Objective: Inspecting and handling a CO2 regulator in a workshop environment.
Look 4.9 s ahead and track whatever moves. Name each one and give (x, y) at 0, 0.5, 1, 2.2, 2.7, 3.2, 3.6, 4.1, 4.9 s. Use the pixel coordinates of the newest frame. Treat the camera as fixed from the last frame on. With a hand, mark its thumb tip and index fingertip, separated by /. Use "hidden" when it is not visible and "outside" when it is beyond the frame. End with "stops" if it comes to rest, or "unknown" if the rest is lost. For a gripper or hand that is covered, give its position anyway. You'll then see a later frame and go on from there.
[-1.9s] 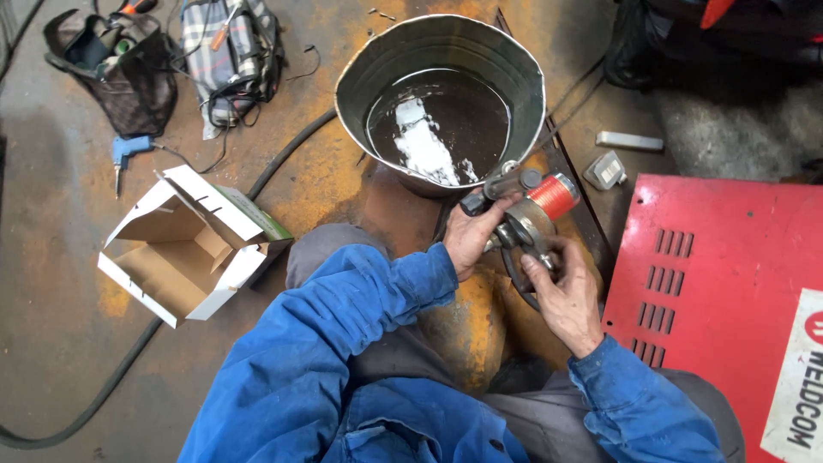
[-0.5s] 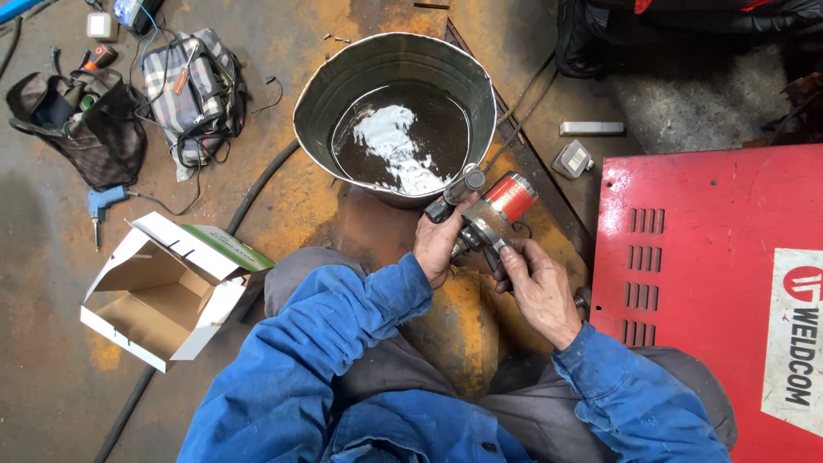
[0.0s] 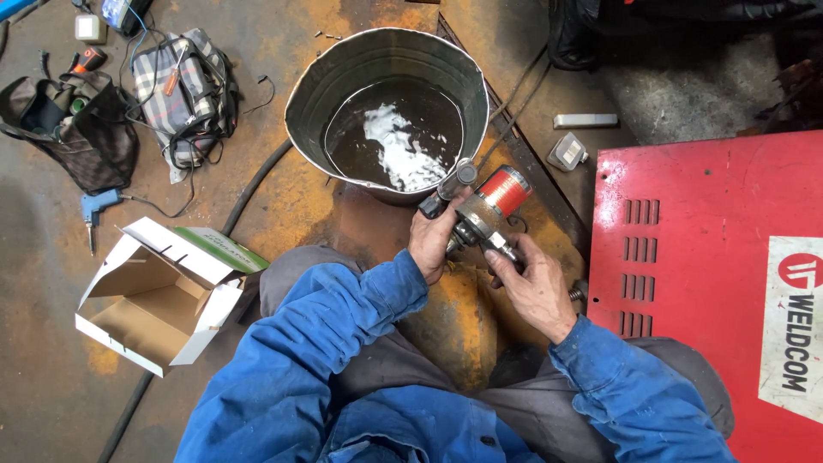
CO2 regulator with red band: (482, 212) (485, 211) (484, 213) (496, 209) (491, 207) (496, 212) (501, 215) (481, 206) (482, 204)
left hand: (458, 198)/(467, 189) (463, 195)/(471, 189) (466, 195)/(473, 188) (473, 198)/(481, 189) (467, 195)/(475, 187) (475, 198)/(484, 191) (478, 203)/(488, 197) (467, 191)/(472, 183) (466, 190)/(473, 184)
right hand: (490, 256)/(499, 249) (498, 249)/(499, 257) (493, 251)/(496, 255) (502, 245)/(504, 243) (499, 251)/(509, 231) (512, 240)/(502, 243) (500, 254)/(509, 240) (497, 245)/(502, 229) (504, 243)/(513, 229)

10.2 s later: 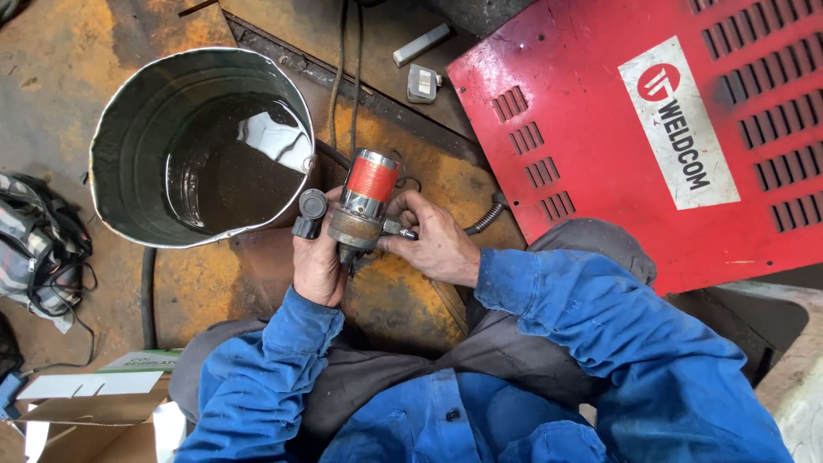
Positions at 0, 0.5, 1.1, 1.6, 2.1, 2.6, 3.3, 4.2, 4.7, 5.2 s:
CO2 regulator with red band: (358, 216) (365, 213) (373, 214) (368, 215) (366, 219) (361, 219) (357, 217) (345, 215) stops
left hand: (334, 210)/(344, 191) (340, 217)/(340, 198) (347, 223)/(348, 202) (328, 219)/(349, 199) (287, 217)/(338, 195) (291, 211)/(339, 198) (285, 215)/(336, 201) (277, 209)/(324, 195) (277, 204)/(330, 198) (279, 204)/(333, 198)
right hand: (385, 245)/(394, 220) (392, 245)/(396, 218) (388, 248)/(398, 221) (384, 249)/(392, 221) (390, 251)/(401, 228) (383, 258)/(392, 229) (385, 261)/(391, 228) (376, 234)/(384, 247) (375, 229)/(391, 253) (376, 231)/(390, 245)

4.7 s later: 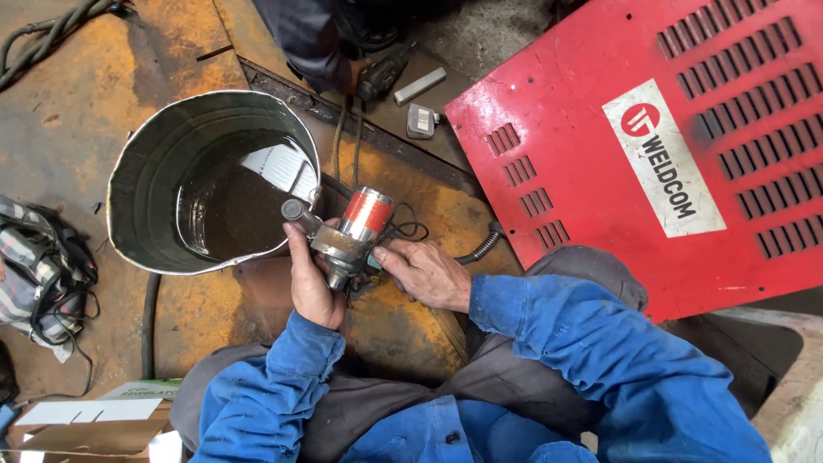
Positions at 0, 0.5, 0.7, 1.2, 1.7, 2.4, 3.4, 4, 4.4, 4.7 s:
right hand: (378, 252)/(393, 275) (379, 255)/(392, 268) (379, 253)/(386, 264) stops

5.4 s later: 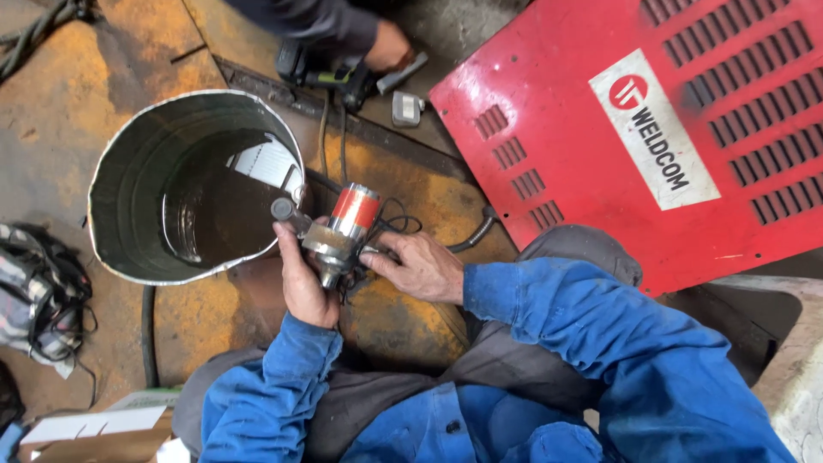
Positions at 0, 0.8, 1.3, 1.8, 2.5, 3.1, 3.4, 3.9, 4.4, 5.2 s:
CO2 regulator with red band: (337, 234) (337, 227) (330, 224) (334, 226) (340, 239) (345, 250) (337, 248) (337, 247) (336, 240) (344, 231)
left hand: (275, 231)/(308, 214) (272, 227)/(303, 208) (257, 230)/(297, 208) (254, 238)/(304, 211) (283, 240)/(311, 225) (363, 262)/(338, 224) (362, 255)/(312, 220) (310, 238)/(337, 229) (274, 225)/(340, 216) (251, 225)/(343, 211)
right hand: (366, 261)/(369, 248) (368, 269)/(380, 240) (357, 254)/(370, 230) (369, 240)/(371, 219) (376, 225)/(371, 199) (377, 237)/(366, 211) (376, 232)/(364, 198) (363, 232)/(356, 198) (369, 217)/(362, 187) (377, 207)/(378, 208)

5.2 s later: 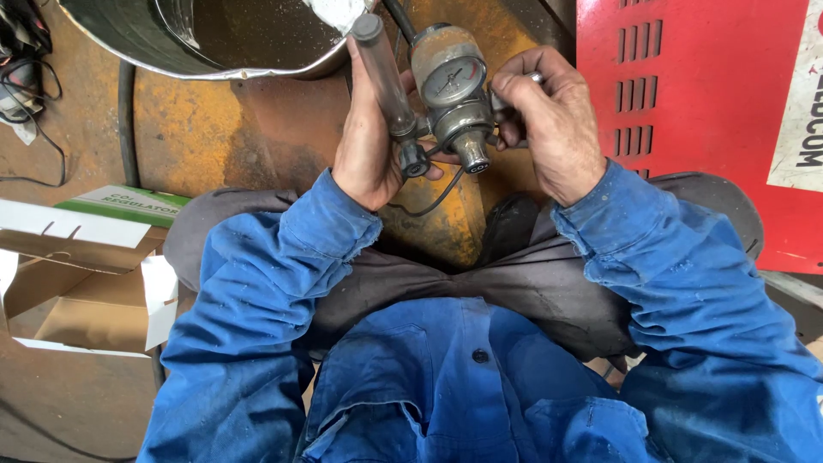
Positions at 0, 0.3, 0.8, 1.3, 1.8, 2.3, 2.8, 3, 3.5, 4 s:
CO2 regulator with red band: (450, 96) (456, 85) (455, 81) (459, 77) (454, 68) (449, 70) (444, 69) (458, 71) (493, 104) (488, 102)
left hand: (343, 32)/(449, 69) (347, 42)/(442, 54) (402, 44)/(433, 69) (430, 75)/(429, 60) (429, 82)/(418, 67) (426, 81)/(411, 67) (428, 85)/(408, 64) (447, 103)/(414, 69) (463, 132)/(453, 96) (473, 136)/(453, 107)
right hand: (506, 79)/(502, 81) (515, 60)/(507, 77) (504, 75)/(502, 75) (498, 85)/(499, 73) (497, 81)/(508, 35) (476, 103)/(496, 38) (496, 87)/(508, 27) (514, 67)/(502, 53) (540, 44)/(492, 52) (534, 65)/(515, 78)

